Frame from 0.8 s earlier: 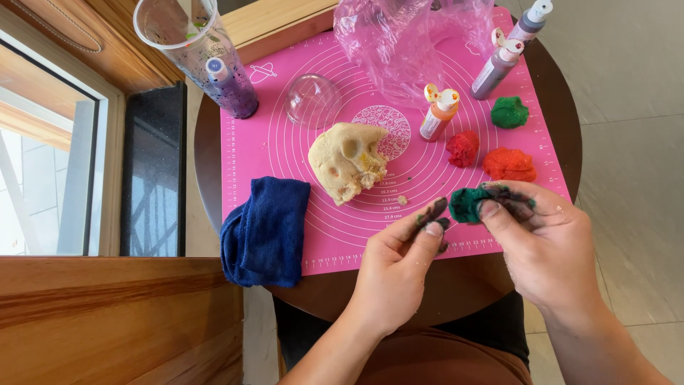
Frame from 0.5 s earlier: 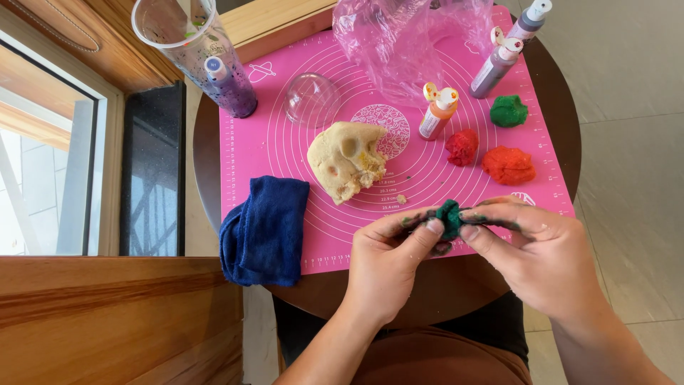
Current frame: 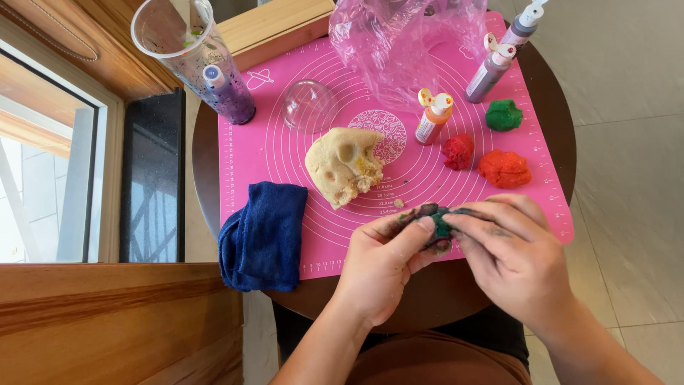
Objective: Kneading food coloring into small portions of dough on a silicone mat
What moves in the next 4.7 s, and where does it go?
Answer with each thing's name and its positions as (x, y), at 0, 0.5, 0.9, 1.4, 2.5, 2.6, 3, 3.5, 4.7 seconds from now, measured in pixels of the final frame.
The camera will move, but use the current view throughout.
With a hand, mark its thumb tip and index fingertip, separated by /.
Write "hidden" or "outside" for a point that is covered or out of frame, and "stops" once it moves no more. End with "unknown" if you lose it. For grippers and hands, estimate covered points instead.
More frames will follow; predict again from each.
left hand: (428, 224)/(435, 211) (442, 235)/(444, 203) (436, 232)/(419, 210) (442, 237)/(442, 209) (436, 231)/(439, 218) (435, 238)/(447, 214) (423, 220)/(424, 210) (439, 240)/(446, 213) (439, 233)/(434, 206)
right hand: (457, 223)/(449, 216) (453, 230)/(454, 198) (468, 233)/(463, 210) (460, 217)/(463, 207) (460, 245)/(461, 219) (463, 233)/(467, 214) (472, 240)/(480, 213) (467, 219)/(467, 206) (467, 241)/(458, 217)

